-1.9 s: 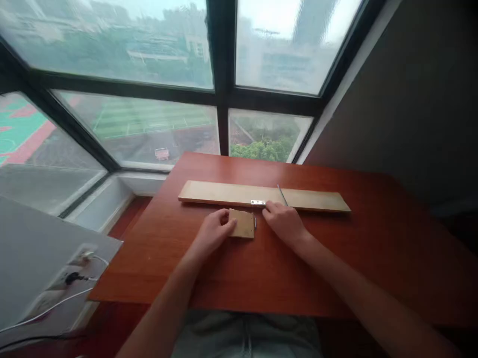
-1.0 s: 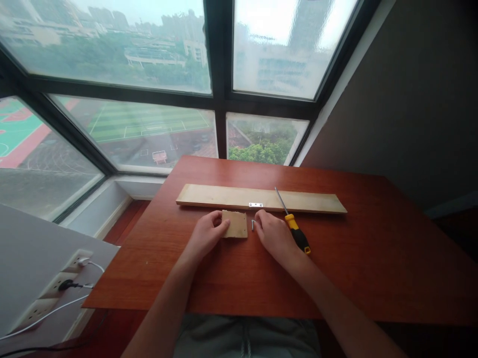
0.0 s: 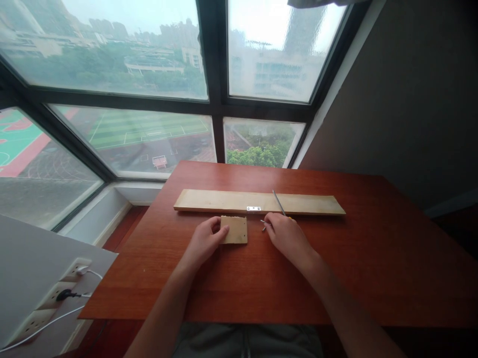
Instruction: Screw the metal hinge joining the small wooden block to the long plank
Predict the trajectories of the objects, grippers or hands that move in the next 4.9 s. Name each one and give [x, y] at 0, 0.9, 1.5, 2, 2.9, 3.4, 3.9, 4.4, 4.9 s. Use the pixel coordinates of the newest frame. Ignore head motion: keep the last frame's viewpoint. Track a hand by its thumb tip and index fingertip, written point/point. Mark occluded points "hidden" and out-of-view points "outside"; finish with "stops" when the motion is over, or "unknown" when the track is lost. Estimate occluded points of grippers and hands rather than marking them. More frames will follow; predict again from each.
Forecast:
small wooden block: [234, 230] [235, 231] [235, 231] [235, 231] [250, 230] [250, 229] [240, 220] [244, 228] [245, 230]
small silver screw: [264, 228] [265, 223] [261, 228] [262, 222] [263, 213] stops
left hand: [232, 226]/[232, 224] [233, 227]/[233, 225] [233, 228]/[234, 226] [233, 227]/[234, 226] [249, 227]/[248, 226] [249, 225]/[244, 225] [243, 225]/[237, 218] [247, 228]/[243, 224] [249, 231]/[245, 225]

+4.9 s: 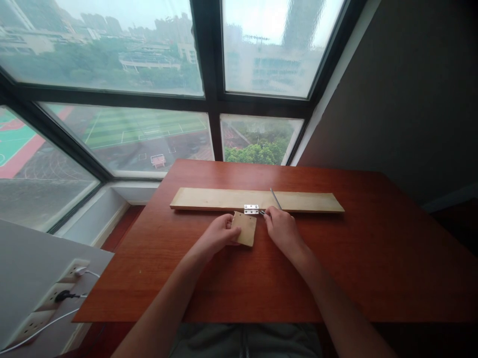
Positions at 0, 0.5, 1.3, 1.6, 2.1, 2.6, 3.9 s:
small wooden block: [243, 229] [254, 226] stops
small silver screw: [261, 212] [262, 211] [249, 209] stops
left hand: [248, 230]/[244, 224] [257, 227]/[252, 222] stops
right hand: [267, 216]/[266, 218] [267, 212]/[266, 215] [250, 206]/[250, 209] [249, 208]/[249, 211] [247, 209]/[247, 212] [262, 204]/[261, 209] [258, 208]/[258, 211]

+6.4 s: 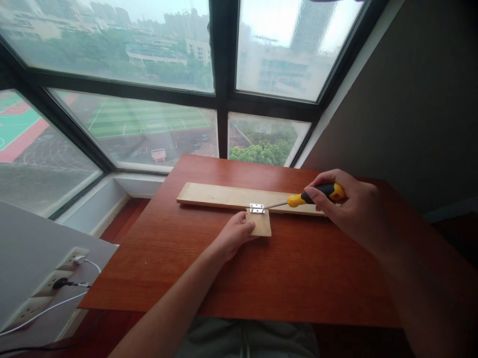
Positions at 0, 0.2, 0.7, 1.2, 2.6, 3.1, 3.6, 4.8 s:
yellow and black screwdriver: [302, 199] [300, 199] hidden hidden [269, 189] [272, 188] [279, 192] [288, 191]
right hand: [310, 192]/[315, 188] [307, 189]/[312, 186] [274, 174]/[286, 170] [275, 177]/[271, 167] [276, 178]/[272, 168] [279, 179]/[271, 165] [286, 184]/[281, 171] [296, 184]/[294, 166]

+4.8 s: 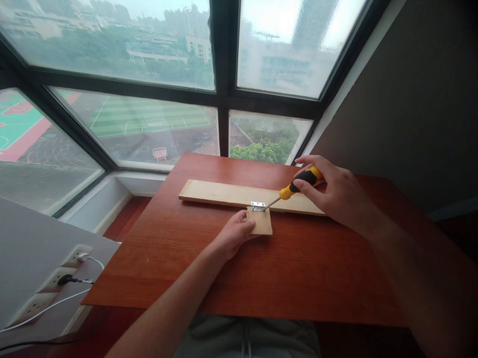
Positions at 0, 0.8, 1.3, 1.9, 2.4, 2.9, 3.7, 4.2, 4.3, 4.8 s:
right hand: [297, 183]/[296, 164] [303, 185]/[294, 174] [297, 181]/[302, 171] [303, 197]/[299, 177] [294, 191]/[305, 179] [290, 186]/[294, 161] [303, 192]/[304, 177] [296, 194]/[294, 178] [296, 196]/[291, 178] [293, 187]/[291, 174]

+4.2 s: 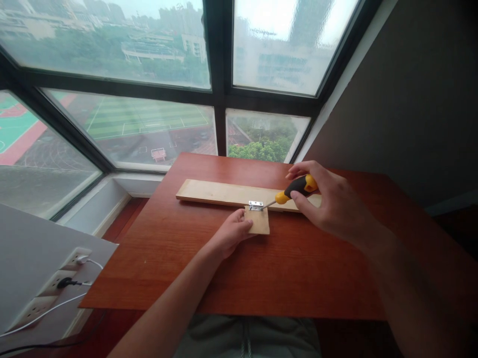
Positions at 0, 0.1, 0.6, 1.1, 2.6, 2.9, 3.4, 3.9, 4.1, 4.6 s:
yellow and black screwdriver: [288, 194] [287, 194] [284, 191] [293, 191] [299, 195] [298, 195] [299, 194] [290, 186] [284, 187] [280, 189]
right hand: [292, 192]/[291, 177] [292, 194]/[288, 176] [289, 186]/[287, 172] [300, 183]/[305, 172] [307, 187]/[314, 182] [305, 185]/[311, 177] [306, 183]/[310, 169] [301, 176]/[303, 163] [293, 177]/[295, 164] [288, 181]/[287, 170]

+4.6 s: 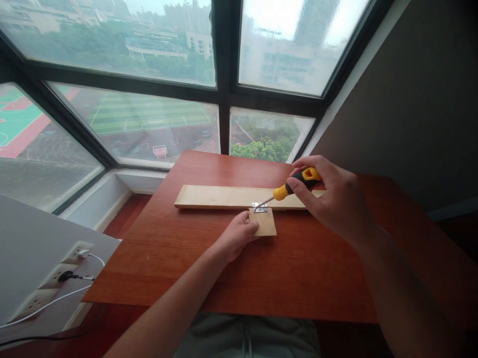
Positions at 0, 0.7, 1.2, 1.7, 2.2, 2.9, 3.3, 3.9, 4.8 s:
yellow and black screwdriver: [286, 189] [276, 185] [273, 186] [273, 185] [275, 184] [275, 185] [273, 185] [270, 186] [281, 182]
right hand: [295, 181]/[293, 170] [278, 180]/[275, 160] [273, 178]/[269, 155] [270, 171]/[276, 156] [273, 171]/[282, 158] [282, 177]/[272, 160] [277, 177]/[270, 157] [274, 184]/[262, 160] [284, 168]/[290, 156]

